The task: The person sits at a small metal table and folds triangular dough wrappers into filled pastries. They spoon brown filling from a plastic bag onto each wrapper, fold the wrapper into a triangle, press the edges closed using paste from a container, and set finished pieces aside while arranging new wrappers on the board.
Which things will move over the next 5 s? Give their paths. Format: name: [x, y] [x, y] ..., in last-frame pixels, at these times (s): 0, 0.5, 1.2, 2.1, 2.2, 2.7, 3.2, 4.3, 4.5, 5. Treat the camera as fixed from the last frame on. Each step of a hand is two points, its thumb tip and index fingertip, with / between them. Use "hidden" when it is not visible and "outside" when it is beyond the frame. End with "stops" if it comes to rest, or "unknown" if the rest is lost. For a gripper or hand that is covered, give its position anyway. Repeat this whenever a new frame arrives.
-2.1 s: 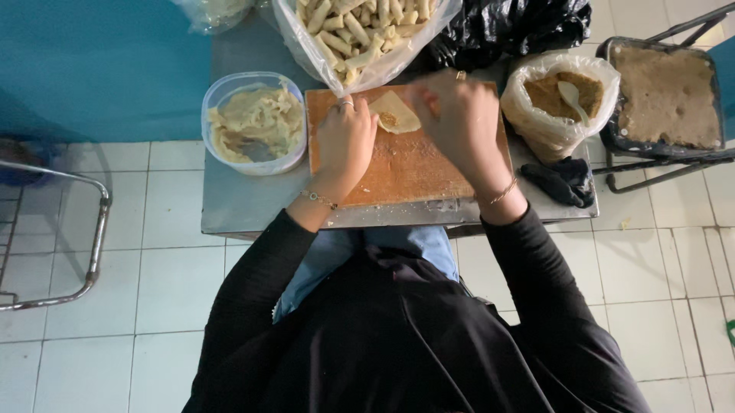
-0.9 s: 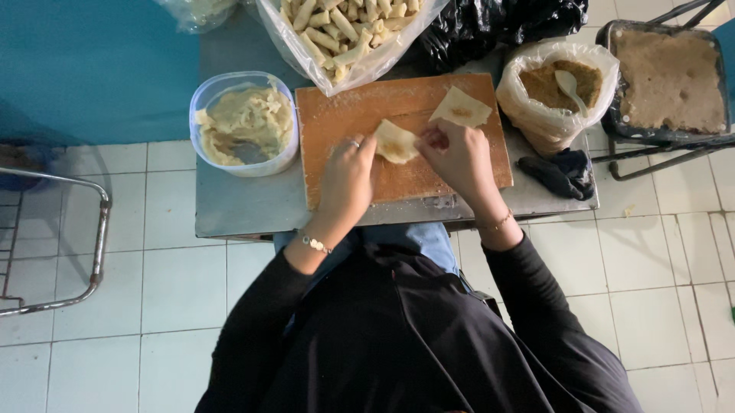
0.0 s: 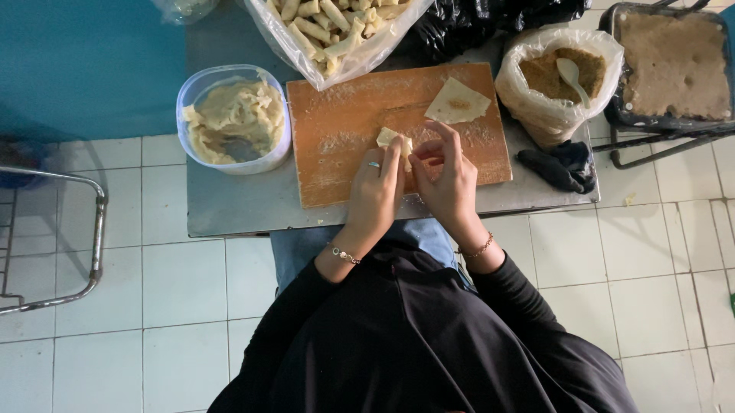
filled dough wrapper: [395, 143] [393, 143] [394, 142] [398, 142] [395, 140] [389, 136] [390, 139] [379, 128] [379, 126] [342, 49]
left hand: [401, 166]/[399, 135] [398, 179]/[404, 146] [393, 161]/[390, 156] [389, 161]/[387, 157] [390, 160]/[386, 153] [390, 151]/[386, 148] [390, 166]/[387, 152] [368, 154]/[370, 114] [366, 148]/[370, 115] [378, 153]/[383, 143]
right hand: [413, 158]/[429, 121] [408, 163]/[419, 124] [408, 156]/[406, 123] [409, 163]/[406, 155] [409, 158]/[405, 155] [404, 148]/[399, 137] [409, 151]/[400, 142] [405, 133]/[381, 112] [389, 126]/[378, 114] [354, 70]/[350, 33]

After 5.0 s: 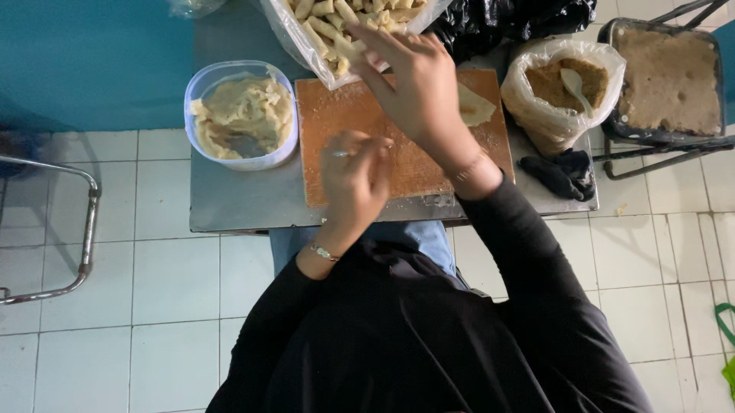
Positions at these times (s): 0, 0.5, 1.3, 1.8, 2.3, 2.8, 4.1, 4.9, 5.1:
filled dough wrapper: [474, 107] [474, 107] [470, 109] [481, 113] [471, 117] [469, 108] [467, 97] [465, 92] [466, 91]
left hand: [381, 154]/[387, 144] [418, 118]/[407, 113] [434, 117]/[450, 99] [467, 95]/[479, 84] [461, 106]/[475, 92] [457, 125]/[459, 107] [446, 105]/[445, 105] [448, 102]/[450, 97] [447, 98]/[448, 94]
right hand: [361, 71]/[359, 33] [488, 85]/[486, 74] [486, 110]/[495, 98] [487, 110]/[500, 79] [476, 115]/[483, 80] [476, 123]/[479, 90] [471, 109]/[471, 103] [475, 106]/[471, 100] [477, 104]/[473, 95]

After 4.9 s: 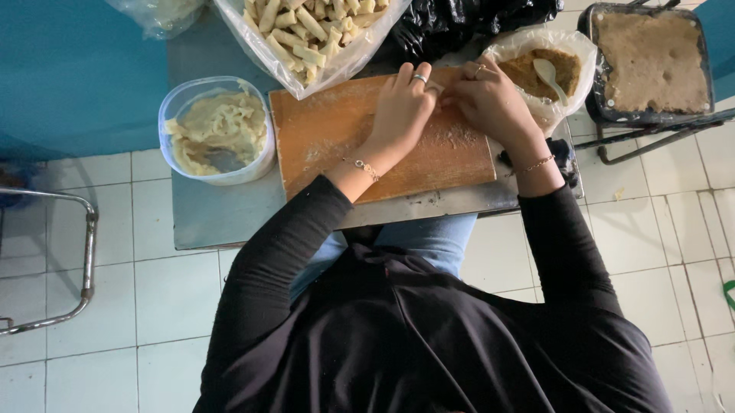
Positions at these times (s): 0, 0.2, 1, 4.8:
right hand: [453, 103]/[448, 97] [454, 101]/[449, 93] [435, 93]/[429, 68] [468, 119]/[461, 76]

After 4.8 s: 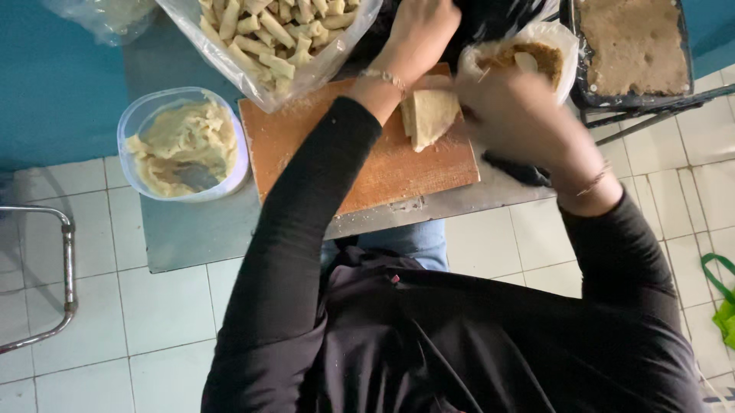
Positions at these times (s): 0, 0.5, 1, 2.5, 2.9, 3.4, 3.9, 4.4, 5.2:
thick stack of dough wrappers: [430, 117] [430, 117] [430, 117] [428, 93] [432, 99] [330, 193] [254, 225] [335, 211] [351, 182]
small stack of dough wrappers: hidden hidden hidden hidden hidden hidden hidden [232, 214] [216, 227]
black plastic bag: hidden [449, 15] [445, 22] [434, 13] stops
right hand: [449, 119]/[440, 76] [460, 41]/[448, 38] [428, 38]/[427, 33] [429, 74]/[416, 55] [432, 101]/[419, 66] [338, 204]/[326, 164] [278, 253]/[272, 242] [352, 208]/[377, 176] [369, 187]/[379, 180]

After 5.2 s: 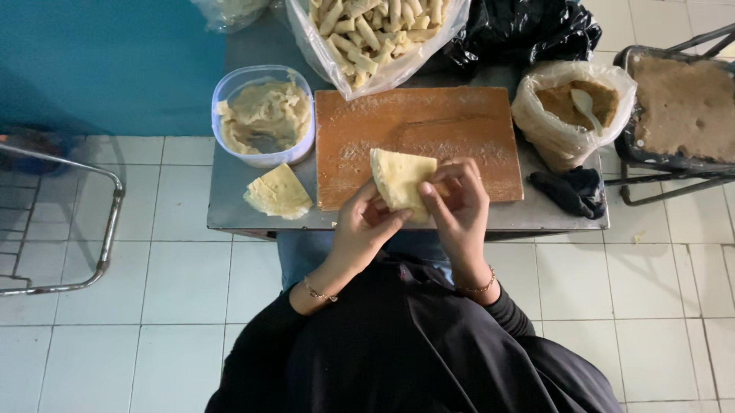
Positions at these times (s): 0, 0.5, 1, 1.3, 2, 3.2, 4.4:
thick stack of dough wrappers: [402, 180] [391, 184] [393, 187] [383, 194] [384, 189] [396, 192] [352, 179]
single triangular dough wrapper: hidden hidden [412, 187] [403, 194] [423, 187] [486, 182] hidden
left hand: [408, 214]/[404, 179] [399, 215]/[371, 158] [396, 217]/[376, 156] [392, 196]/[377, 163] [394, 199]/[378, 157] [379, 193]/[372, 160] [331, 180]/[317, 152]
right hand: [422, 184]/[433, 179] [409, 208]/[410, 193] [430, 181]/[429, 180] [418, 187]/[417, 181] [449, 168]/[446, 165] [502, 201]/[486, 190] [434, 174]/[428, 155]

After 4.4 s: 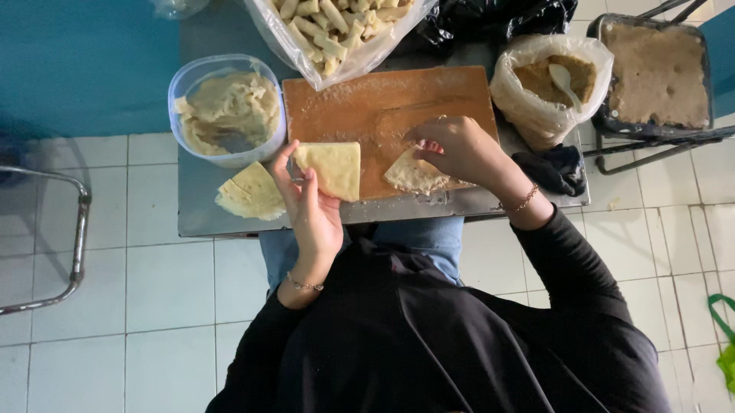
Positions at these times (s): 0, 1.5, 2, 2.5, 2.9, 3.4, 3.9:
thick stack of dough wrappers: [331, 168] [377, 192] [378, 194] [380, 192] [381, 192] [350, 185] [302, 172]
single triangular dough wrapper: hidden hidden hidden hidden hidden [397, 186] [415, 158]
left hand: [309, 169]/[292, 141] [374, 221]/[367, 216] [374, 225]/[367, 220] [381, 234]/[357, 208] [374, 210]/[362, 206] [320, 181]/[318, 188] [249, 175]/[251, 181]
right hand: [415, 157]/[408, 137] [383, 231]/[391, 210] [383, 238]/[390, 216] [384, 220]/[386, 212] [382, 213]/[385, 205] [431, 171]/[425, 172] [432, 156]/[428, 149]

